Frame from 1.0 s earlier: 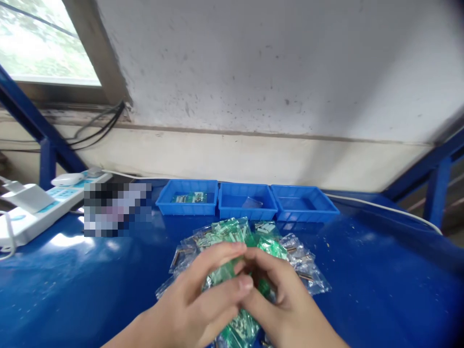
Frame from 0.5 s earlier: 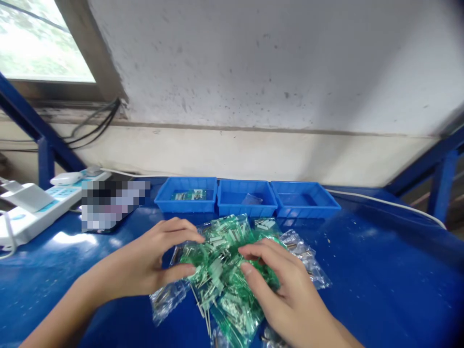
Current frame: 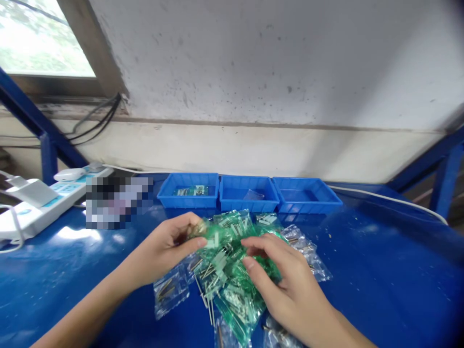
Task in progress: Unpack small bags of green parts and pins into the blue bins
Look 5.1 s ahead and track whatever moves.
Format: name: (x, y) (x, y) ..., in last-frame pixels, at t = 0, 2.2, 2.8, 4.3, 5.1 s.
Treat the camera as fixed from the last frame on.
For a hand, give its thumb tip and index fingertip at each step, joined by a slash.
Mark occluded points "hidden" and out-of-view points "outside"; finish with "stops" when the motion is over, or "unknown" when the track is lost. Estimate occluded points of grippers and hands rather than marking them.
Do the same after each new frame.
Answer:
small green bag of pins and white plugs: (210, 238) (229, 234) (234, 243) (231, 261) (220, 250)
left hand: (206, 240)/(199, 243) (212, 236)/(215, 231) (215, 243)/(224, 235) (213, 261)/(225, 261) (215, 241)/(217, 247)

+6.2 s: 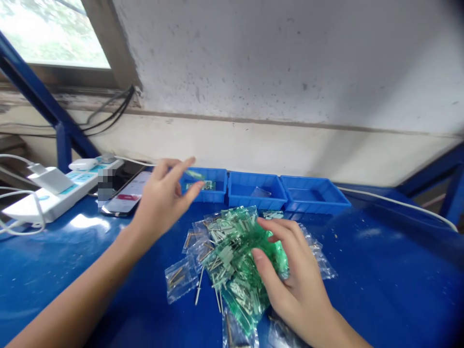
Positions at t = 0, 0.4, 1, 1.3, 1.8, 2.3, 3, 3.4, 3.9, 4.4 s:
small green bag of pins and white plugs: hidden (231, 230) (244, 237) (249, 250) (234, 255) (259, 229) (256, 236) (251, 241) (257, 241) (256, 232)
left hand: (200, 185)/(199, 165) (222, 223)/(227, 210) (222, 227)/(230, 228) (227, 244)/(246, 254) (226, 241)/(228, 252) (235, 227)/(246, 240) (229, 247)/(249, 250) (233, 223)/(242, 241) (234, 240)/(246, 246) (234, 227)/(244, 242)
right hand: (264, 250)/(260, 222) (286, 240)/(279, 216) (276, 233)/(261, 223) (264, 238)/(262, 221) (255, 267)/(243, 255) (277, 240)/(272, 230) (267, 235)/(266, 249) (268, 253)/(248, 240) (274, 231)/(264, 254) (272, 241)/(264, 235)

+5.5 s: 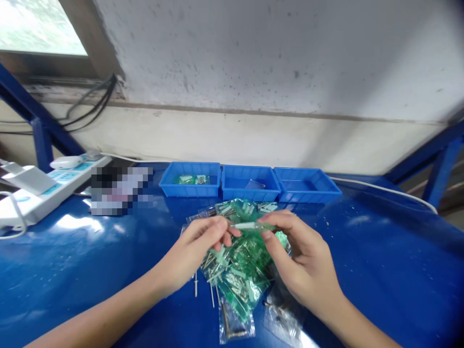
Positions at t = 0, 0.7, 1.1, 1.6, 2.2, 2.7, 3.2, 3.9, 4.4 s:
small green bag of pins and white plugs: (248, 226) (255, 243) (252, 223) (239, 220) (252, 223) (241, 240) (250, 243) (245, 235) (243, 239)
left hand: (227, 220)/(238, 237) (222, 249)/(245, 258) (227, 226)/(238, 235) (224, 226)/(230, 229) (237, 242)/(244, 249) (234, 226)/(228, 250) (223, 240)/(247, 249) (220, 216)/(237, 252) (232, 238)/(239, 237)
right hand: (266, 234)/(260, 226) (265, 228)/(262, 254) (262, 232)/(257, 224) (259, 232)/(252, 236) (260, 229)/(258, 232) (266, 245)/(245, 241) (265, 233)/(262, 252) (264, 251)/(254, 253) (250, 243)/(239, 232)

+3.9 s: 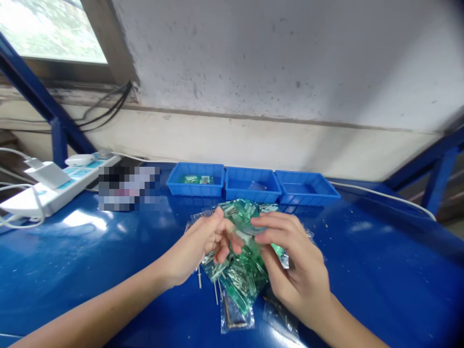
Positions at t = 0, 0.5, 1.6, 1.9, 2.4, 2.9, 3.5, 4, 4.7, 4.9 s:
small green bag of pins and white plugs: (247, 230) (245, 234) (253, 221) (243, 224) (203, 176) stops
small green bag of pins and white plugs: hidden hidden hidden hidden (235, 216) (235, 216) (236, 211) (250, 225) (249, 232) (249, 235)
left hand: (225, 211)/(240, 246) (235, 233)/(241, 232) (232, 238)/(247, 233) (235, 219)/(238, 234) (199, 199)/(214, 186) (228, 211)/(234, 204) (220, 208)/(227, 196) (234, 222)/(241, 214) (242, 229)/(240, 236) (239, 226)/(242, 225)
right hand: (265, 244)/(256, 244) (252, 237)/(242, 227) (260, 227)/(259, 206) (259, 241)/(241, 237) (273, 217)/(266, 210) (269, 215)/(263, 210) (256, 229)/(252, 212) (263, 228)/(265, 237) (270, 236)/(251, 234) (266, 219)/(254, 209)

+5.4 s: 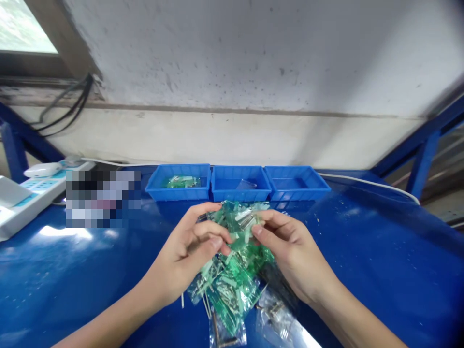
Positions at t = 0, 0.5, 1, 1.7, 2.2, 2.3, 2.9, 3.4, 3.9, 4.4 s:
small green bag of pins and white plugs: (244, 225) (222, 217) (244, 251) (231, 242) (233, 238) (236, 235) (228, 231) (238, 240) (229, 242) (235, 238)
left hand: (222, 234)/(224, 214) (213, 224)/(213, 229) (212, 245)/(228, 248) (215, 222)/(231, 250) (211, 245)/(235, 257) (214, 245)/(236, 255) (223, 235)/(223, 237) (217, 246)/(232, 249) (225, 237)/(222, 245) (222, 248)/(234, 249)
right hand: (254, 226)/(251, 221) (256, 244)/(245, 239) (259, 252)/(254, 267) (255, 243)/(240, 239) (251, 229)/(247, 253) (246, 234)/(248, 247) (251, 247)/(236, 239) (247, 239)/(249, 245) (256, 243)/(239, 239) (245, 241)/(242, 243)

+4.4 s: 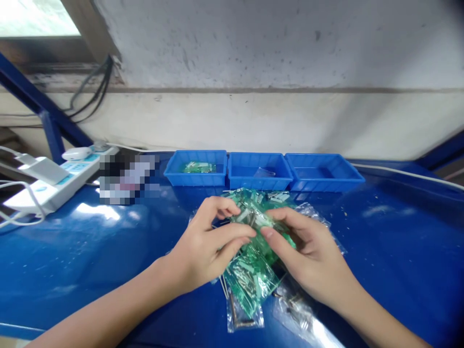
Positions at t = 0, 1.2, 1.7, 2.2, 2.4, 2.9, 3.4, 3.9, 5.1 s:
small green bag of pins and white plugs: (253, 224) (198, 166) stops
small green bag of pins and white plugs: hidden (237, 206) (237, 208) (251, 219) (257, 215) (248, 216) (257, 224) stops
left hand: (238, 234)/(252, 235) (236, 219)/(234, 195) (227, 208)/(228, 210) (235, 212)/(235, 219) (238, 217)/(238, 224) (237, 211)/(242, 210) (232, 224)/(240, 229) (231, 231)/(247, 244) (243, 238)/(251, 235)
right hand: (264, 228)/(261, 230) (266, 217)/(259, 211) (253, 231)/(249, 221) (267, 216)/(263, 219) (271, 213)/(271, 225) (269, 233)/(259, 223) (276, 214)/(264, 236) (264, 221)/(261, 226) (263, 229)/(256, 220)

